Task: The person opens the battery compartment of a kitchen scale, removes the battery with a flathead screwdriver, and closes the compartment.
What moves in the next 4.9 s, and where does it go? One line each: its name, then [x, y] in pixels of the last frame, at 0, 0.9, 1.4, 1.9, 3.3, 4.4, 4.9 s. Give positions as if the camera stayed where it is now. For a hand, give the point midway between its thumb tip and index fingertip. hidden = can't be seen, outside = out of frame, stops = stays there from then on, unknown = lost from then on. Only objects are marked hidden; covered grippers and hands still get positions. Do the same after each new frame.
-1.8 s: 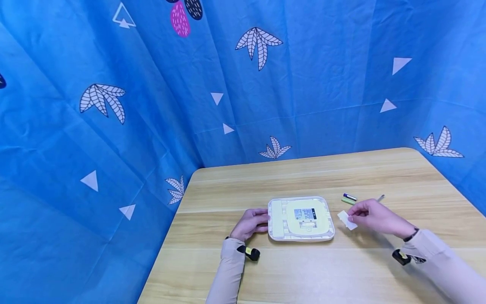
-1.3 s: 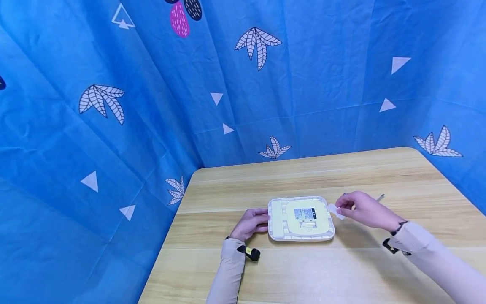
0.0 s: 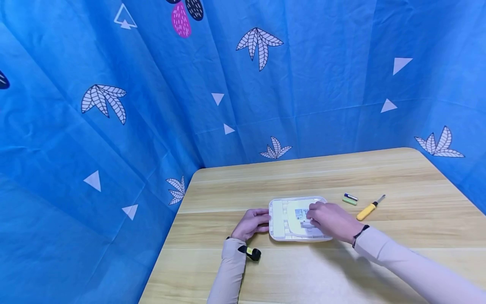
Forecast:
right hand: [310, 224] [309, 228] [310, 227] [311, 229] [322, 214] [329, 215] [328, 215]

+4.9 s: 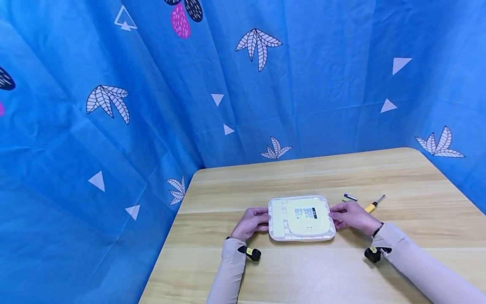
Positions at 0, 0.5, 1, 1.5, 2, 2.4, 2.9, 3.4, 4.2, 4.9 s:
white and yellow kitchen scale: [301, 219] [299, 208] [297, 201] [296, 200] [300, 202] [299, 209] [299, 214] stops
small white battery cover: [308, 225] [306, 218] [305, 212] hidden hidden hidden hidden hidden hidden hidden
left hand: [268, 215] [266, 206] [266, 200] [265, 202] [265, 208] [264, 209] [268, 210] [271, 212] [276, 212] [268, 203]
right hand: [327, 215] [325, 205] [325, 200] [324, 201] [326, 203] [329, 204] [325, 211] [324, 215] [325, 217] [331, 225]

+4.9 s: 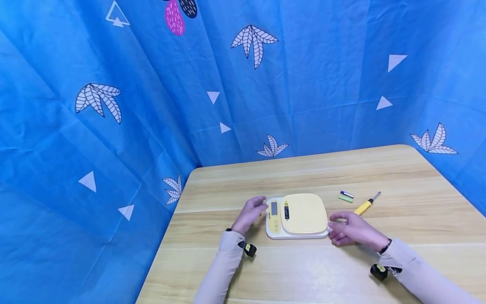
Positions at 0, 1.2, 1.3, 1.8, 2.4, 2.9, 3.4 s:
left hand: [265, 202] [271, 203] [270, 205] [269, 213] [279, 224] [287, 231] [288, 232]
right hand: [328, 223] [322, 223] [322, 222] [324, 212] [320, 201] [316, 195] [315, 193]

